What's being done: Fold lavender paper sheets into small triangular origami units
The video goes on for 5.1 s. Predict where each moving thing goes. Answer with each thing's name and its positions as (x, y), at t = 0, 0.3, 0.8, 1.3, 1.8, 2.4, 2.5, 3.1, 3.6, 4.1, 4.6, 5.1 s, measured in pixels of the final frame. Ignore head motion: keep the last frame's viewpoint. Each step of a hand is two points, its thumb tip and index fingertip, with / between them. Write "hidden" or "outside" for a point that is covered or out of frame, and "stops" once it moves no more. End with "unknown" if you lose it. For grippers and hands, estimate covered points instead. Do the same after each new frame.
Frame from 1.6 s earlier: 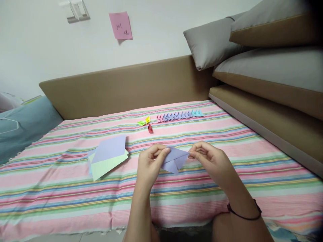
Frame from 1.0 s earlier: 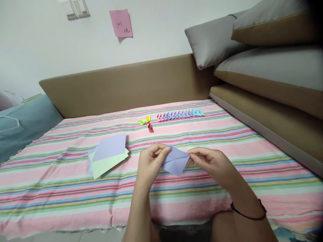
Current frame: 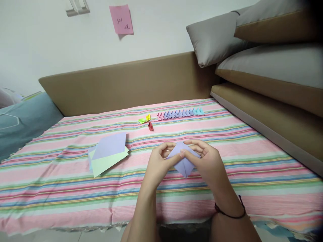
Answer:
folded lavender origami paper: (183, 159) (183, 154) (184, 151) (183, 152) (186, 153) (181, 152) (181, 153) (180, 158) (164, 159) (170, 160) (188, 155) (185, 152)
left hand: (185, 153)/(181, 149) (185, 152)/(180, 149) (166, 145)/(162, 144) (187, 154)/(184, 153) (173, 152)/(170, 149) (182, 152)/(179, 150) (182, 153)/(179, 150) (178, 161)/(178, 158) (164, 162)/(165, 158) (162, 163)/(162, 158) (180, 151)/(174, 139) (184, 149)/(180, 146)
right hand: (181, 149)/(184, 143) (183, 147)/(186, 139) (188, 144)/(193, 136) (185, 146)/(189, 135) (188, 145)/(192, 134) (182, 150)/(187, 135) (182, 151)/(186, 135) (181, 159)/(186, 134) (185, 152)/(190, 132) (170, 160)/(172, 150) (190, 154)/(189, 142) (197, 153)/(190, 148)

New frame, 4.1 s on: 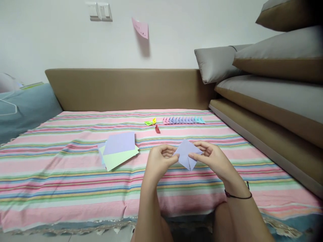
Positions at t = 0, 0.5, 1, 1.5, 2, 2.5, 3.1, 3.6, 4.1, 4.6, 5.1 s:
folded lavender origami paper: (188, 154) (202, 151) (199, 149) (200, 150) (200, 151) (199, 153) (198, 151) (199, 151) (199, 154) (197, 154) (195, 152)
left hand: (182, 156)/(180, 153) (197, 146)/(189, 138) (198, 146)/(194, 144) (204, 149)/(202, 141) (205, 147)/(197, 138) (202, 146)/(198, 146) (197, 142)/(196, 143) (202, 144)/(197, 145) (200, 146)/(195, 150) (200, 146)/(195, 148) (195, 143)/(193, 145)
right hand: (189, 154)/(188, 147) (204, 150)/(200, 142) (210, 150)/(203, 146) (211, 146)/(212, 148) (206, 146)/(211, 149) (204, 148)/(208, 147) (201, 146)/(203, 154) (201, 146)/(205, 155) (203, 146)/(204, 151) (208, 141)/(203, 150) (203, 148)/(200, 142)

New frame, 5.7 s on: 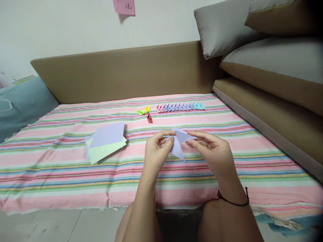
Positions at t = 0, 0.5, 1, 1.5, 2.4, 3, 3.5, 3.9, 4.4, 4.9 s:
left hand: (176, 137)/(177, 134) (180, 137)/(173, 137) (179, 136)/(169, 131) (179, 136)/(169, 132) (177, 136)/(168, 130) (176, 136)/(167, 131) (174, 135)/(174, 139) (173, 135)/(170, 143) (185, 145)/(181, 143) (182, 146)/(178, 140)
right hand: (188, 141)/(188, 132) (186, 143)/(186, 135) (181, 141)/(181, 138) (184, 138)/(186, 141) (188, 137)/(189, 140) (188, 137)/(186, 132) (182, 144)/(184, 139) (182, 145)/(182, 140) (185, 140)/(187, 136) (185, 141)/(187, 136)

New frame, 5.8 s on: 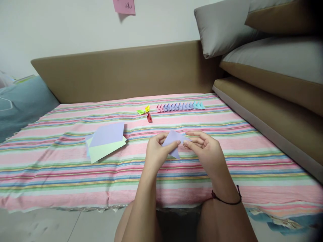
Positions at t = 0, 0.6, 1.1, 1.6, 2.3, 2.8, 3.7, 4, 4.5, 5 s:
folded lavender origami paper: (174, 141) (179, 142) (183, 137) (182, 134) (173, 135) (179, 139) (182, 139) (181, 139) (181, 141) (178, 140)
left hand: (182, 142)/(177, 139) (179, 138)/(178, 137) (183, 144)/(180, 137) (183, 142)/(175, 127) (172, 133)/(170, 130) (177, 138)/(173, 124) (186, 141)/(181, 131) (187, 140)/(183, 137) (185, 138)/(183, 139) (177, 134)/(177, 137)
right hand: (185, 140)/(187, 134) (183, 139)/(184, 135) (187, 136)/(188, 134) (191, 137)/(190, 135) (190, 137)/(181, 131) (188, 145)/(185, 143) (187, 142)/(195, 144) (186, 142)/(194, 144) (185, 143)/(194, 145) (181, 140)/(182, 144)

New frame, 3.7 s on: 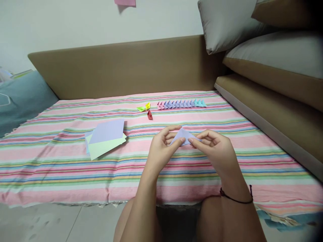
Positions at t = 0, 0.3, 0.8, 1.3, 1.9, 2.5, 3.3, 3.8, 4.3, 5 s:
left hand: (188, 138)/(182, 129) (188, 137)/(185, 135) (186, 136)/(184, 137) (178, 131)/(178, 135) (178, 131)/(177, 135) (177, 131)/(176, 134) (177, 132)/(176, 136) (176, 131)/(175, 133) (177, 132)/(176, 135) (177, 133)/(173, 128)
right hand: (188, 140)/(197, 142) (187, 140)/(196, 142) (187, 140)/(196, 143) (182, 137)/(183, 141) (176, 139)/(179, 145) (181, 135)/(185, 146) (190, 131)/(191, 147) (190, 129)/(186, 144) (180, 137)/(185, 145) (181, 138)/(185, 144)

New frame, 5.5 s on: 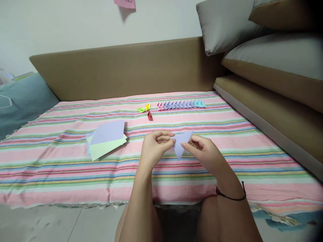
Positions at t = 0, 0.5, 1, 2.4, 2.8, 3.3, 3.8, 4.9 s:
folded lavender origami paper: (181, 142) (182, 143) (180, 142) (182, 143) (182, 140) (181, 140) (180, 137) (189, 141)
left hand: (177, 142)/(174, 137) (184, 140)/(179, 137) (181, 138)/(177, 136) (183, 139)/(179, 137) (179, 135)/(177, 132) (178, 134)/(175, 133) (174, 132)/(172, 131) (178, 131)/(180, 135)
right hand: (182, 143)/(190, 150) (182, 143)/(185, 149) (184, 138)/(182, 136) (189, 132)/(188, 136) (183, 137)/(185, 137) (183, 141)/(180, 134) (185, 135)/(179, 130) (185, 142)/(183, 137)

